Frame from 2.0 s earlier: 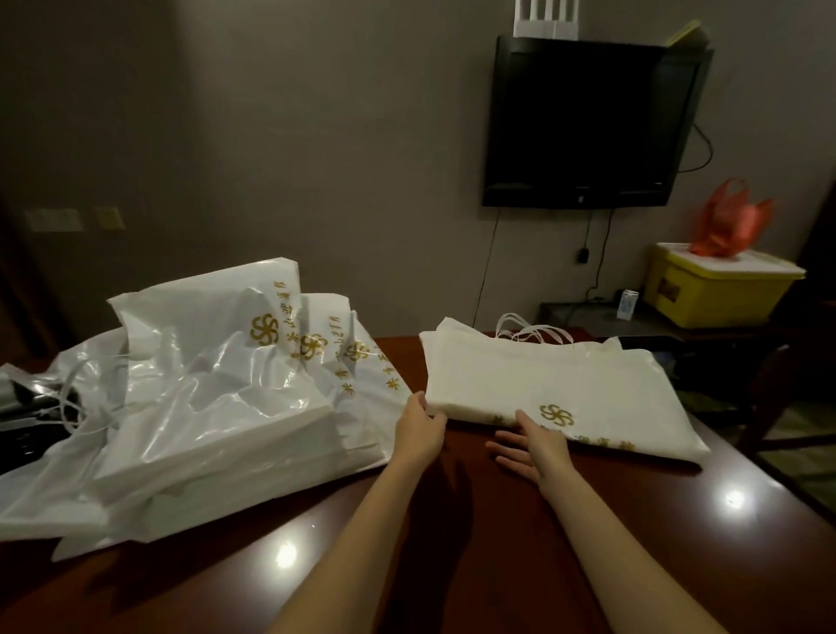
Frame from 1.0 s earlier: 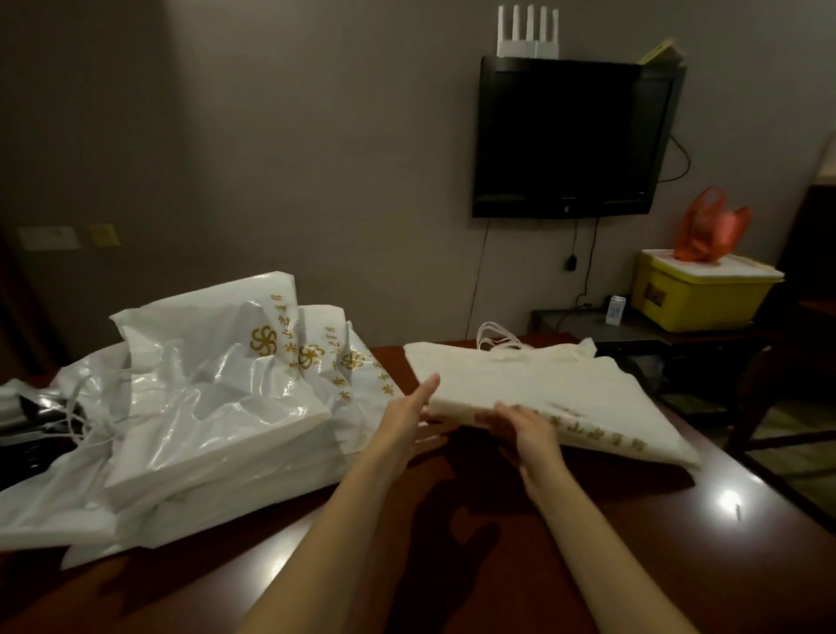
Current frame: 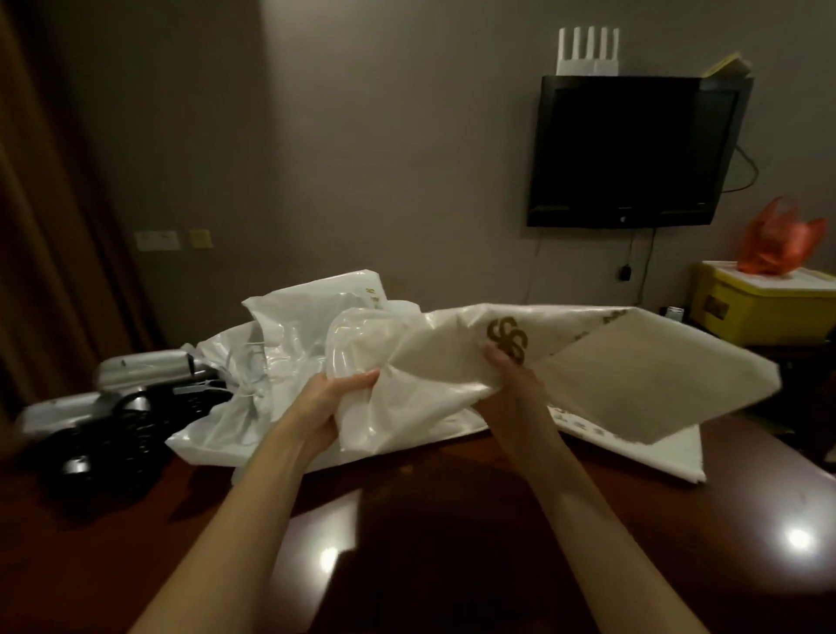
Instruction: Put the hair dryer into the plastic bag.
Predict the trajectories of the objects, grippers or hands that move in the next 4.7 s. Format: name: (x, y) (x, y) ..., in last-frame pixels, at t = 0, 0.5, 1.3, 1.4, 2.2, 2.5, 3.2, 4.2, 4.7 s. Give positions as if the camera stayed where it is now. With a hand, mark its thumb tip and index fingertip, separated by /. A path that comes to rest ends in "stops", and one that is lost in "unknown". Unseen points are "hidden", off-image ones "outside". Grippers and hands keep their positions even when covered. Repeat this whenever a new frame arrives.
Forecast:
white plastic bag with gold logo: (536, 366) (399, 423) (524, 438) (530, 445) (450, 406) (450, 406) (450, 406) (533, 449) (556, 472)
silver hair dryer with coiled black cord: (146, 382) (146, 382) (146, 382) (146, 382) (182, 392) (191, 394) (190, 384) (368, 423) (432, 397)
left hand: (383, 379)/(382, 365) (267, 396)/(308, 399) (465, 475)/(460, 489) (447, 494)/(446, 507) (90, 425)/(84, 418) (132, 410)/(138, 418) (143, 421)/(144, 398) (371, 434)/(382, 443) (443, 421)/(460, 429)
right hand: (480, 337)/(461, 328) (455, 401)/(457, 402) (451, 451)/(445, 427) (457, 472)/(451, 457) (117, 436)/(165, 412) (115, 447)/(155, 428) (109, 455)/(120, 440) (486, 494)/(490, 494) (567, 429)/(559, 434)

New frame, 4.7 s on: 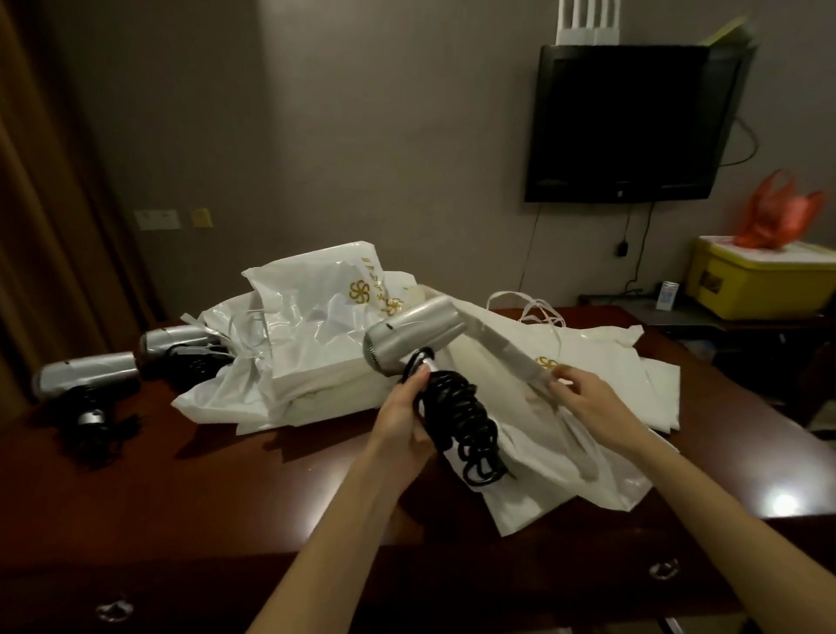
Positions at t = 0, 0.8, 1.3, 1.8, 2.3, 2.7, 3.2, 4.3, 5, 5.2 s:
white plastic bag with gold logo: (538, 425) (576, 434) (570, 435) (577, 442) (562, 453) (545, 440) (534, 437) (513, 412) (538, 368) (540, 367)
white plastic bag with gold logo and lettering: (614, 363) (614, 363) (614, 363) (614, 363) (614, 363) (614, 363) (614, 363) (594, 358) (657, 382) (658, 377)
white plastic bag with gold logo and handles: hidden hidden hidden hidden hidden hidden hidden (686, 379) (763, 401) (768, 399)
silver hair dryer with coiled black cord: (425, 363) (532, 379) hidden hidden hidden hidden hidden hidden hidden hidden
left hand: (428, 369)/(445, 379) (551, 383)/(556, 395) (511, 372)/(526, 381) (500, 371)/(508, 363) (516, 434)/(506, 423) (494, 397)/(435, 393) (510, 432)/(466, 355) (539, 407)/(462, 329) (560, 361)/(513, 305) (566, 355)/(513, 302)
right hand: (544, 378)/(537, 384) (578, 369)/(561, 365) (545, 382)/(531, 393) (490, 442)/(488, 427) (546, 404)/(541, 388) (567, 397)/(599, 383) (534, 414)/(568, 386) (551, 396)/(556, 378) (614, 400)/(617, 397) (572, 349)/(571, 355)

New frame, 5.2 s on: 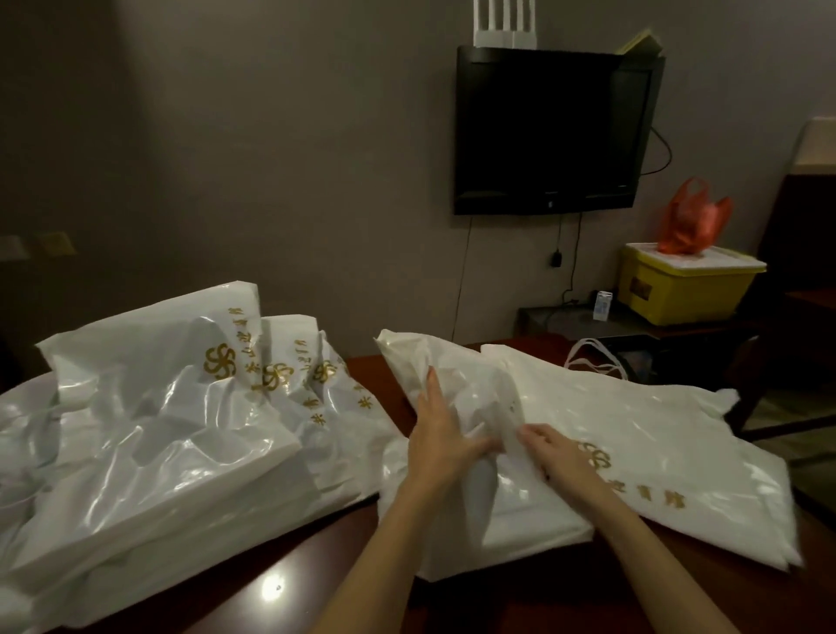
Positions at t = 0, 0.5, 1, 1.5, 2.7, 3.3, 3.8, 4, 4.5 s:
white plastic bag with gold logo: (473, 457) (382, 402) (379, 403) (371, 416) stops
white plastic bag with gold logo and lettering: (627, 438) (627, 438) (627, 438) (622, 445) (622, 461) (649, 468) (634, 473) (637, 459) (568, 470)
left hand: (506, 436)/(435, 362) (366, 368)/(328, 330) (384, 388)/(370, 339) (502, 476)/(490, 441) (527, 507)/(518, 495) (542, 464)/(484, 450) (531, 502)/(518, 487) (517, 462)/(503, 462) (436, 447)/(408, 441)
right hand: (513, 426)/(514, 428) (396, 400)/(419, 375) (392, 425)/(394, 392) (574, 508)/(574, 507) (568, 520)/(565, 526) (552, 510)/(550, 545) (561, 518)/(550, 547) (609, 489)/(597, 488) (540, 487)/(536, 476)

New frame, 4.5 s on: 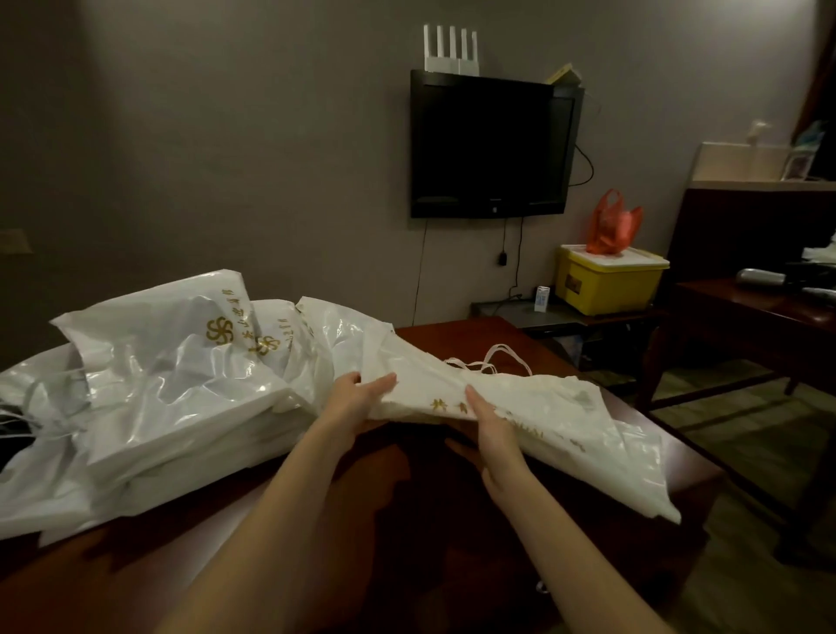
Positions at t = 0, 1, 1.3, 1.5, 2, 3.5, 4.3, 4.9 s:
white plastic bag with gold logo and lettering: (496, 403) (261, 354) (250, 453) (248, 470) (253, 480) (243, 398) (330, 440) (344, 434)
left hand: (397, 375)/(377, 379) outside/(0, 392) (17, 577)/(42, 572) outside/(31, 612) outside/(21, 573) outside/(17, 488) (239, 503)/(230, 500) (248, 511)/(233, 518)
right hand: (466, 388)/(465, 387) (313, 339)/(327, 322) (337, 462)/(350, 466) (347, 466)/(362, 477) (329, 464)/(337, 457) (276, 391)/(272, 385) (369, 425)/(396, 412) (315, 486)/(323, 445)

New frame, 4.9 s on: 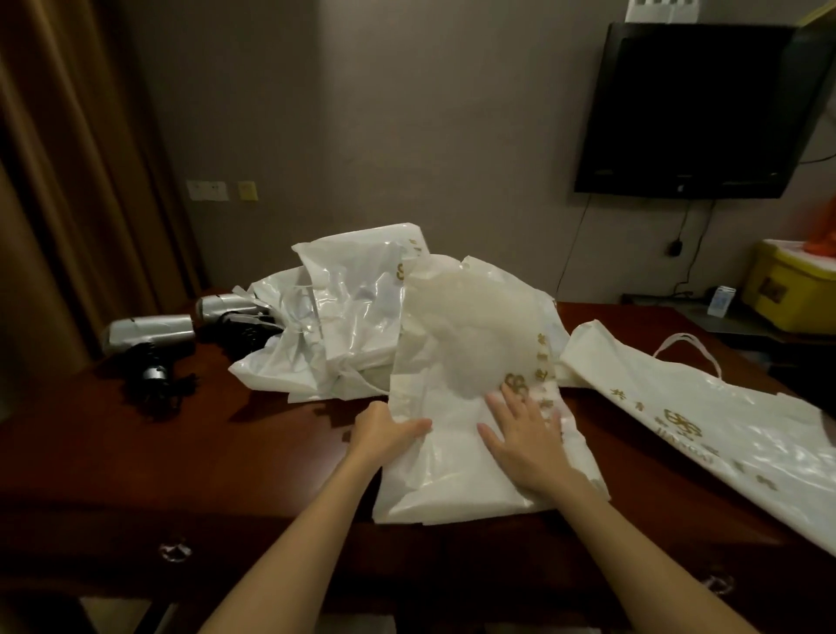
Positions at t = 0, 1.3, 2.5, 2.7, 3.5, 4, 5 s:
white plastic bag with gold logo and lettering: (477, 392) (524, 416) (524, 416) (524, 416) (512, 408) (525, 398) (527, 430)
silver hair dryer with black cord: (151, 350) (143, 347) (230, 379) (256, 374) (296, 414) (360, 414) (523, 403)
left hand: (427, 422)/(412, 424) (142, 354)/(144, 370) (254, 382)/(250, 391) (250, 364)/(292, 387) (316, 409)/(331, 411) (370, 413)/(393, 413) (534, 392)/(548, 400)
right hand: (482, 418)/(488, 387) (138, 398)/(165, 366) (273, 415)/(281, 398) (294, 412)/(299, 390) (426, 477)/(424, 442) (486, 456)/(478, 441) (570, 372)/(548, 378)

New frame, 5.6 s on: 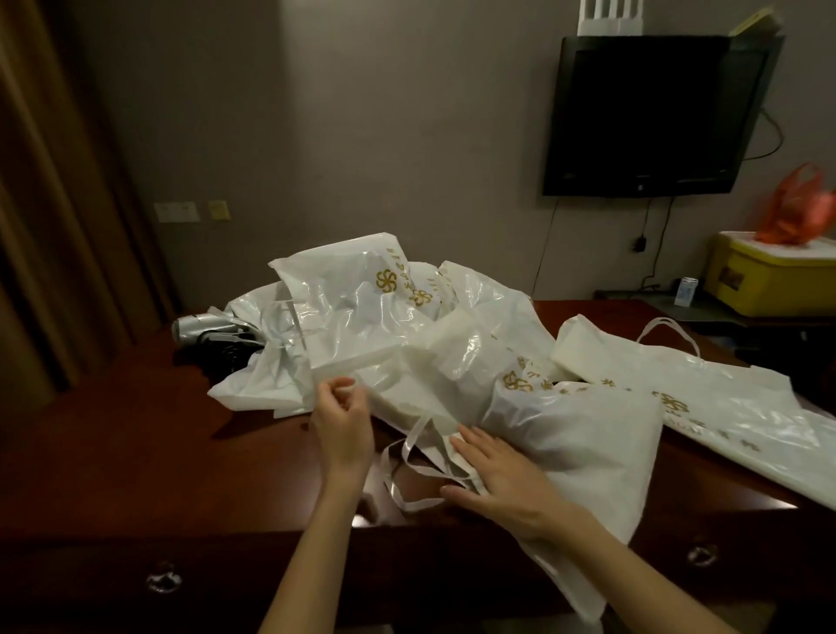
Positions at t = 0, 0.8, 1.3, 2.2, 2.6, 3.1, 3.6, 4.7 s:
white plastic bag with gold logo and lettering: (522, 431) (521, 438) (519, 455) (437, 444) (132, 410) (88, 425) (87, 423) (80, 421)
silver hair dryer with black cord: (209, 340) (209, 340) (209, 340) (209, 340) (209, 340) (209, 340) (209, 340) (158, 312)
left hand: (354, 383)/(357, 383) (417, 434)/(416, 407) (466, 433)/(373, 404) (433, 425)/(381, 370) (165, 392)/(112, 338) (54, 450)/(2, 411) (119, 384)/(122, 381) (163, 306)/(181, 317)
right hand: (443, 494)/(445, 433) (488, 450)/(479, 424) (508, 403)/(530, 376) (422, 413)/(445, 375) (172, 391)/(206, 351) (126, 381)/(180, 344) (161, 366)/(150, 358) (155, 344)/(170, 319)

